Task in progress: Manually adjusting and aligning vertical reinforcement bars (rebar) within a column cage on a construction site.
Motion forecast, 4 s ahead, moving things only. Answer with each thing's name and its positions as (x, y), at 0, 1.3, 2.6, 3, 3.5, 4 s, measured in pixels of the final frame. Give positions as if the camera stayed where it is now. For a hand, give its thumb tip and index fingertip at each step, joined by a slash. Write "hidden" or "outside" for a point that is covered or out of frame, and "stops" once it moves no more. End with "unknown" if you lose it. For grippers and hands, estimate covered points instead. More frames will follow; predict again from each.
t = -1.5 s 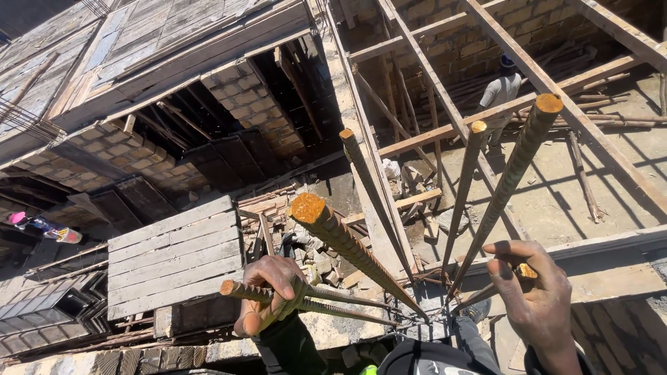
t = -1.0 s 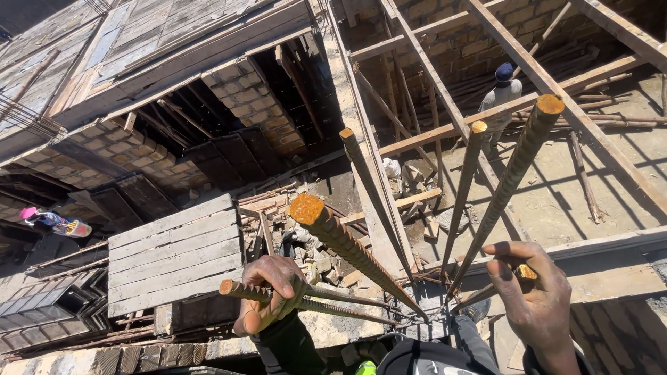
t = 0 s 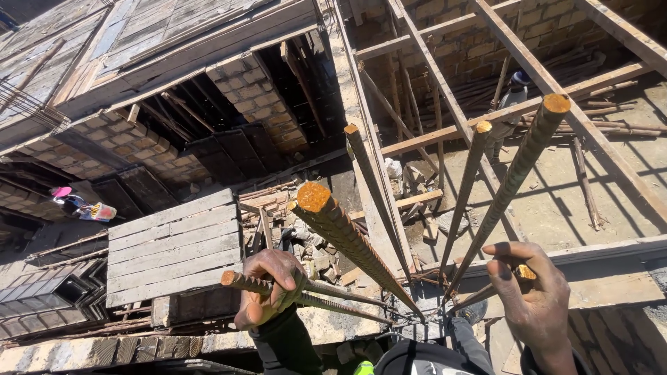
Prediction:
ribbed steel rebar: (302, 298) (300, 298) (292, 309) (295, 298) (308, 299) (309, 297)
left hand: (253, 314)/(290, 286) (254, 312)/(291, 286) (274, 296)/(301, 275) (273, 301)/(297, 278) (269, 301)/(292, 285) (271, 300)/(293, 284)
right hand: (493, 264)/(490, 252) (493, 263)/(492, 252) (512, 246)/(507, 232) (499, 259)/(500, 247) (483, 270)/(481, 254) (484, 271)/(484, 255)

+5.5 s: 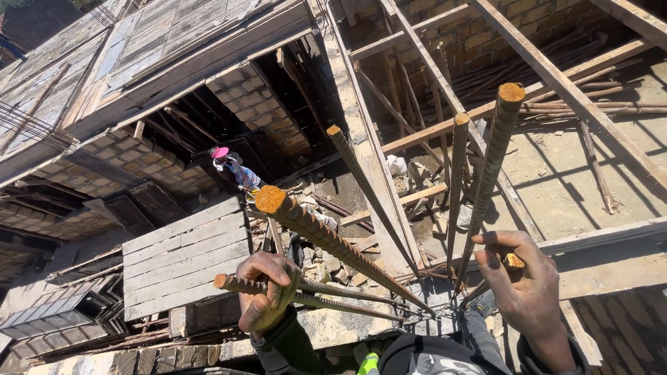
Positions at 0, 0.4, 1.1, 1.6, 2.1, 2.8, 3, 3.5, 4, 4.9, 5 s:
ribbed steel rebar: (302, 298) (301, 297) (300, 297) (298, 295) (288, 296) (292, 303) (290, 303) (282, 307) (283, 302) (295, 294) (295, 294)
ribbed steel rebar: (483, 286) (482, 286) (481, 286) (480, 285) (474, 282) (476, 288) (476, 287) (474, 285) (469, 283) (474, 280) (473, 280)
right hand: (480, 254)/(480, 243) (479, 256)/(479, 243) (478, 257)/(478, 243) (477, 256)/(478, 242) (485, 244)/(490, 232) (480, 253)/(483, 238) (481, 252)/(483, 238) (489, 245)/(495, 234) (480, 249)/(485, 237) (475, 258)/(478, 243) (476, 258)/(478, 243)

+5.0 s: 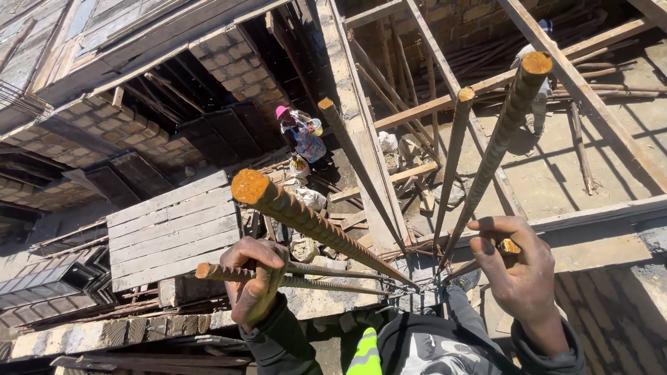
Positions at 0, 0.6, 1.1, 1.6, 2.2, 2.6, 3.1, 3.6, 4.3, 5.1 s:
ribbed steel rebar: (288, 281) (287, 281) (282, 280) (281, 282) (287, 285) (297, 277) (315, 282) (316, 277) (291, 288) (278, 278)
ribbed steel rebar: (470, 266) (470, 266) (469, 263) (468, 265) (472, 269) (482, 264) (503, 263) (497, 258) (475, 274) (466, 262)
left hand: (261, 281)/(277, 266) (259, 279)/(277, 264) (260, 277)/(277, 263) (260, 275)/(277, 261) (257, 277)/(273, 263) (236, 283)/(269, 265) (226, 278)/(253, 298) (198, 300)/(256, 279) (199, 279)/(274, 257) (192, 290)/(270, 263)
right hand: (475, 244)/(477, 229) (476, 241)/(478, 228) (481, 238)/(485, 225) (481, 236)/(486, 223) (476, 242)/(477, 227) (479, 250)/(486, 230) (475, 271)/(475, 237) (470, 272)/(468, 240) (474, 251)/(475, 228) (479, 246)/(488, 231)

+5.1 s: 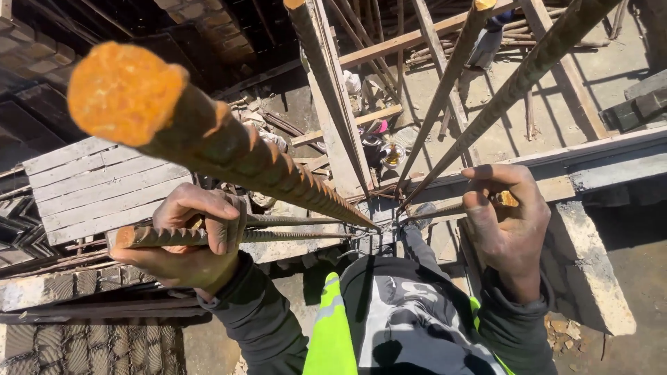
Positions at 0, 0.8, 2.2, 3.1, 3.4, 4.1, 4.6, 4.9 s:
ribbed steel rebar: (245, 236) (266, 236) (255, 243) (264, 243) (268, 238) (267, 246) (260, 246) (255, 248)
ribbed steel rebar: (453, 209) (481, 203) (449, 217) (463, 215) (482, 203) (469, 218) (459, 224) (453, 224)
left hand: (125, 260)/(233, 218) (203, 228)/(220, 212) (130, 251)/(239, 213) (129, 253)/(240, 216) (137, 256)/(240, 217) (135, 260)/(241, 219) (131, 257)/(239, 217) (133, 255)/(237, 215)
right hand: (469, 193)/(478, 176) (453, 195)/(444, 180) (455, 192)/(457, 175) (455, 193)/(460, 175) (455, 194)/(456, 175) stops

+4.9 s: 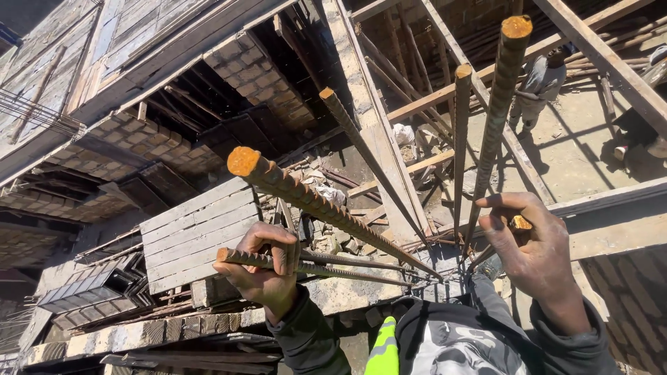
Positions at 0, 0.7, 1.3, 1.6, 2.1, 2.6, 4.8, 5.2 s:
ribbed steel rebar: (305, 268) (295, 273) (281, 281) (284, 276) (289, 273) (289, 275) (254, 270) (268, 288)
ribbed steel rebar: (490, 250) (479, 249) (478, 245) (480, 244) (484, 243) (484, 244) (447, 250) (473, 241)
left hand: (222, 268)/(292, 242) (225, 258)/(293, 234) (230, 247)/(297, 226) (232, 246)/(298, 225) (235, 248)/(301, 226) (236, 248)/(302, 228) (222, 251)/(298, 228) (236, 250)/(307, 228)
right hand: (484, 221)/(486, 205) (484, 212)/(485, 197) (497, 192)/(505, 182) (497, 195)/(505, 184) (501, 199)/(506, 188) (504, 199)/(514, 189) (512, 184)/(503, 236) (511, 181)/(525, 170)

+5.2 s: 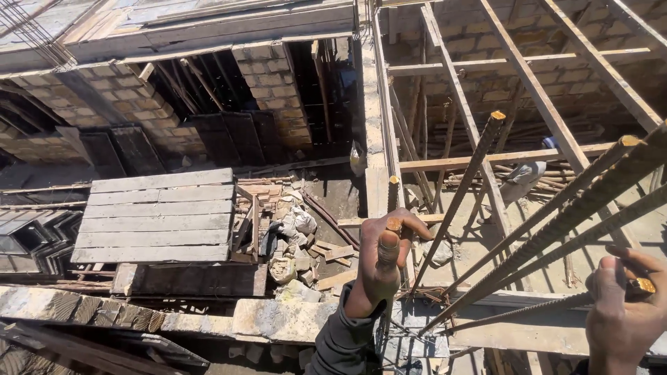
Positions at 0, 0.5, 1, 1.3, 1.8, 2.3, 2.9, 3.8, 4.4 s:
ribbed steel rebar: (388, 292) (389, 303) (382, 312) (383, 307) (394, 305) (406, 304) (405, 303) (395, 306) (390, 302)
ribbed steel rebar: (547, 306) (546, 317) (543, 324) (541, 326) (546, 331) (553, 333) (554, 333) (544, 326) (543, 322)
left hand: (385, 238)/(431, 241) (383, 239)/(427, 237) (381, 233)/(425, 235) (378, 232)/(423, 236) (375, 240)/(423, 242) (370, 241)/(420, 243) stops
right hand: (609, 259)/(623, 253) (606, 260)/(616, 255) (604, 259)/(610, 256) (603, 260)/(608, 259) (600, 266)/(603, 260) (593, 268)/(598, 262) (593, 269)/(597, 262) (598, 265)/(601, 262) (597, 262)/(603, 261)

